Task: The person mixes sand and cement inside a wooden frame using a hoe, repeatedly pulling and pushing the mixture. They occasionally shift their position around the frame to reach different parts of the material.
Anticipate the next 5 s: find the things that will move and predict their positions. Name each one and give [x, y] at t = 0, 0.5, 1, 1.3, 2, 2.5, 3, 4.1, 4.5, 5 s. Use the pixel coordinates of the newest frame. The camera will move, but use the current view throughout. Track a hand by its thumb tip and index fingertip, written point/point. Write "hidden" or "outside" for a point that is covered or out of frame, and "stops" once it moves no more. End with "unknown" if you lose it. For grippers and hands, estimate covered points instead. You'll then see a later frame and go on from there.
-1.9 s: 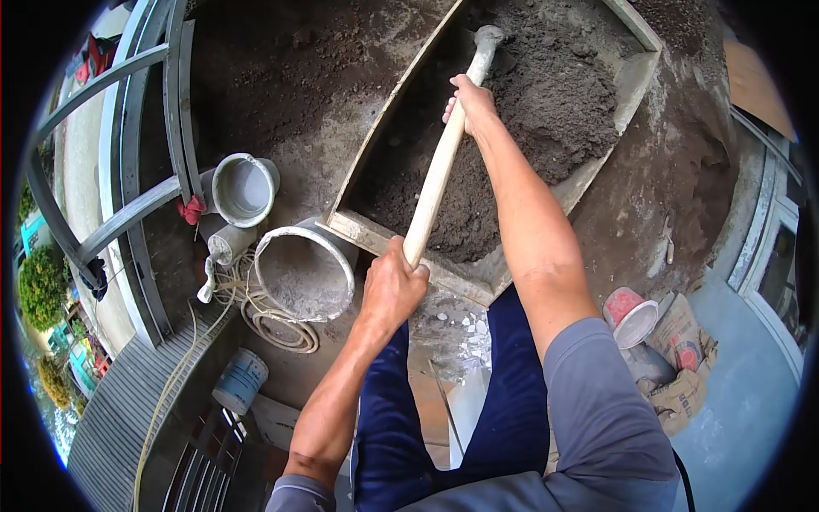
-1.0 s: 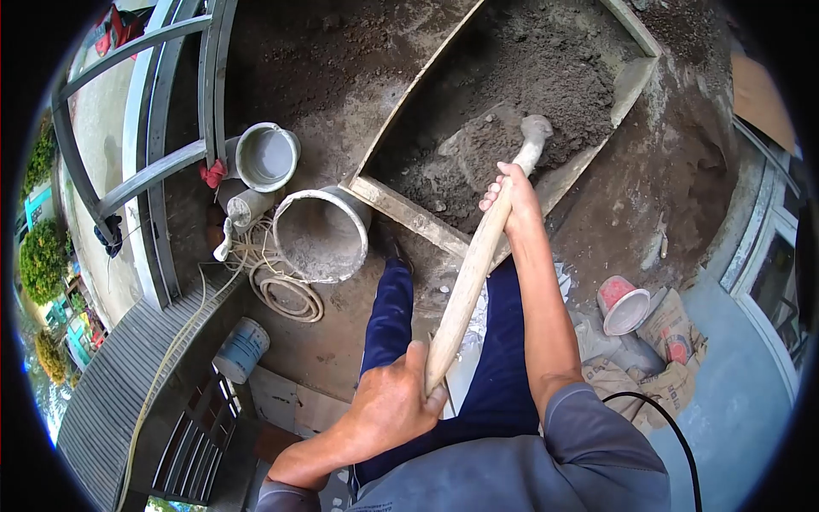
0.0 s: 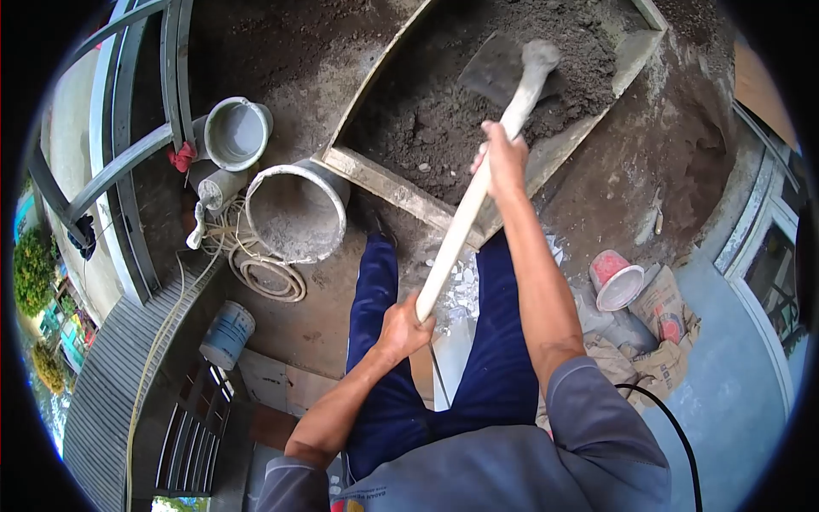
hoe with pale wooden handle: [484, 177] [456, 203] [436, 165] [491, 138] [410, 201] [520, 116] [467, 193] [486, 198] [469, 214] [388, 226]
left hand: [430, 315]/[422, 298] [400, 304]/[393, 288] [351, 317]/[345, 298] [460, 265]/[450, 251] [300, 336]/[293, 314] [447, 239]/[442, 226] [447, 301]/[429, 283] [430, 294]/[426, 282] [440, 318]/[424, 303] [294, 338]/[288, 324]
right hand: [487, 125]/[489, 133] [466, 153]/[468, 166] [446, 109]/[451, 123] [490, 77]/[495, 87] [428, 151]/[428, 167] [538, 55]/[537, 68] [464, 147]/[470, 157] [502, 146]/[501, 157] [469, 168]/[471, 178] [398, 187]/[398, 194]

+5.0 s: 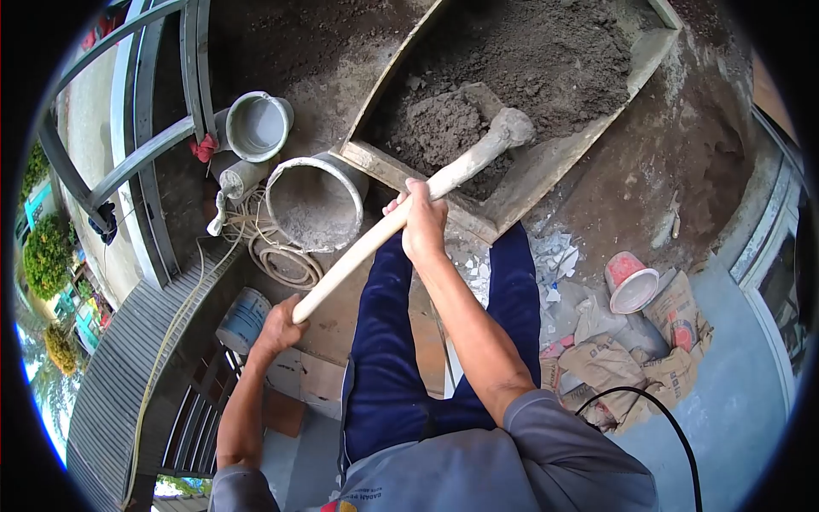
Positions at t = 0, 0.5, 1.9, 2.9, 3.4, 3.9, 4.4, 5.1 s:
hoe with pale wooden handle: [399, 218] [509, 146] [501, 178] [451, 213] [533, 199] [501, 168] [437, 211] [528, 142]
left hand: [306, 322]/[301, 309] [502, 255]/[486, 249] [468, 286]/[464, 274] [411, 339]/[397, 323] [432, 290]/[433, 279] [446, 261]/[440, 247] [349, 324]/[342, 314] [475, 247]/[466, 238]
right hand: [409, 181]/[409, 188] [504, 84]/[508, 94] [504, 123]/[506, 134] [452, 157]/[454, 166] [549, 154]/[549, 167] [515, 120]/[516, 128] [445, 175]/[448, 186] [536, 95]/[539, 106]

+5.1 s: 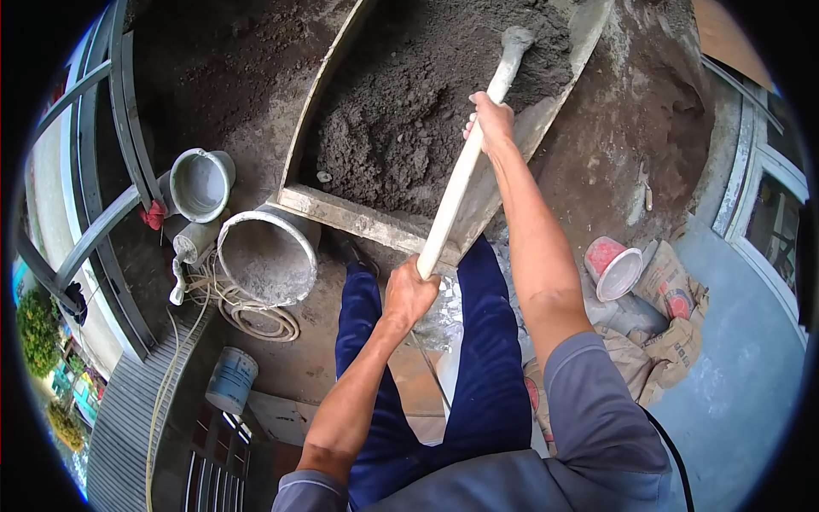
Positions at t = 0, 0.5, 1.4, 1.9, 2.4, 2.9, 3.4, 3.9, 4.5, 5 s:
hoe with pale wooden handle: [471, 148] [409, 247] [503, 120] [486, 174] [476, 134] [527, 104] [479, 145] [535, 98] [466, 163] [519, 60]
left hand: [433, 276]/[423, 268] [333, 373]/[326, 364] [455, 249]/[446, 234] [400, 323]/[393, 313] [430, 251]/[420, 241] [456, 256]/[449, 240] [432, 266]/[421, 256] [460, 256]/[449, 242] [405, 302]/[392, 293] [465, 197]/[455, 186]
right hand: [471, 95]/[476, 106] [404, 216]/[403, 226] [506, 68]/[508, 76] [482, 129]/[481, 137] [479, 86]/[480, 96] [535, 46]/[539, 58] [483, 98]/[483, 107] [542, 37]/[544, 47] [472, 112]/[470, 121] outside/[524, 5]

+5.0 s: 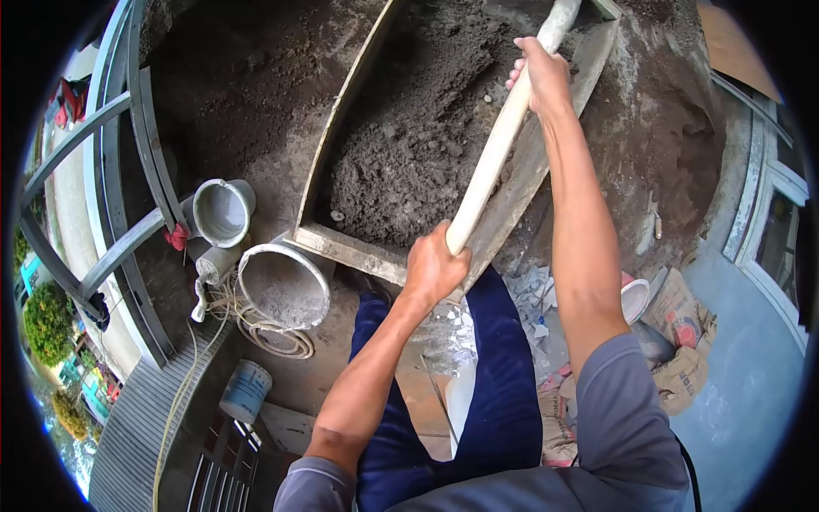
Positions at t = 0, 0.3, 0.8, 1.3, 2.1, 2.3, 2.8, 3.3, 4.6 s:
hoe with pale wooden handle: [511, 115] [448, 180] [556, 130] [491, 170] [486, 110] [453, 172] [554, 102] [489, 167] [503, 163]
left hand: [458, 251]/[450, 238] [419, 310]/[409, 302] [479, 269]/[473, 256] [448, 286]/[437, 280] [455, 228]/[444, 223] [429, 320]/[420, 317] [502, 238]/[493, 224] [444, 296]/[431, 289] [438, 345]/[427, 334]
right hand: [517, 43]/[518, 52] [444, 132]/[448, 138] [562, 65]/[564, 73] [493, 122]/[494, 131] [483, 58]/[485, 67] [444, 136]/[451, 140] [555, 46]/[559, 57] [488, 124]/[490, 136] [484, 133]/[483, 145]

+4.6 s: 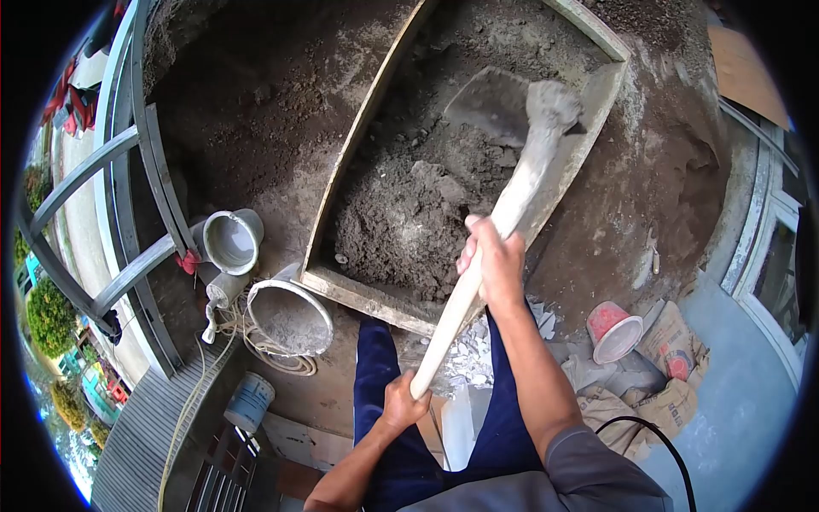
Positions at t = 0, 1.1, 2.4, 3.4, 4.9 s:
hoe with pale wooden handle: [493, 237] [537, 155] [477, 236] [518, 129] [423, 211]
left hand: [427, 389]/[418, 380] [467, 293]/[459, 276] [431, 370]/[422, 355] [456, 250]/[446, 234] [394, 352]/[384, 347]
right hand: [473, 220]/[472, 229] [541, 101]/[545, 115] [475, 190]/[477, 202] [531, 65]/[530, 77] [409, 181]/[409, 190]

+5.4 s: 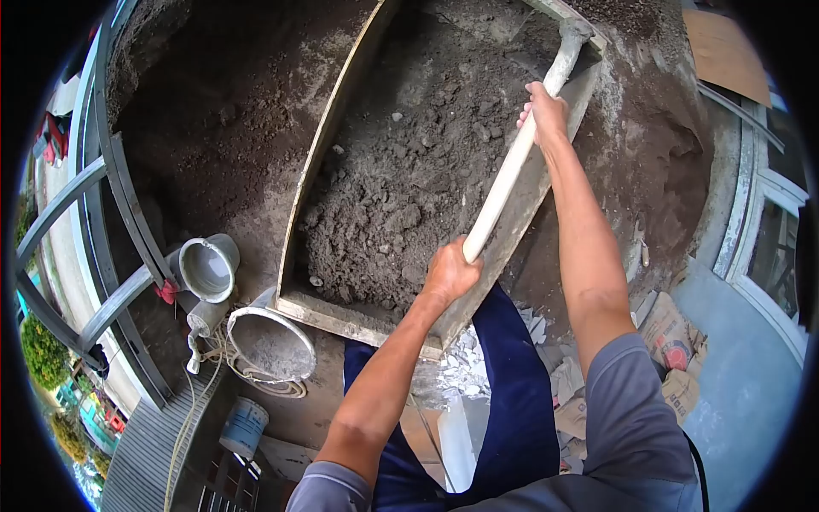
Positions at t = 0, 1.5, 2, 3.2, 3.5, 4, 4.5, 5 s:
hoe with pale wooden handle: [525, 141] [414, 316] [397, 331] [566, 237] [583, 202] [560, 127] [711, 29] [603, 50]
left hand: [475, 260]/[468, 246] [391, 464]/[378, 459] [386, 453]/[374, 440] [545, 381]/[530, 391] [588, 347]/[563, 351] [640, 266]/[618, 273] unknown
right hand: [526, 84]/[529, 96] [400, 271]/[401, 278] [388, 275]/[393, 281] [685, 306]/[682, 311] [718, 235]/[716, 242] unknown

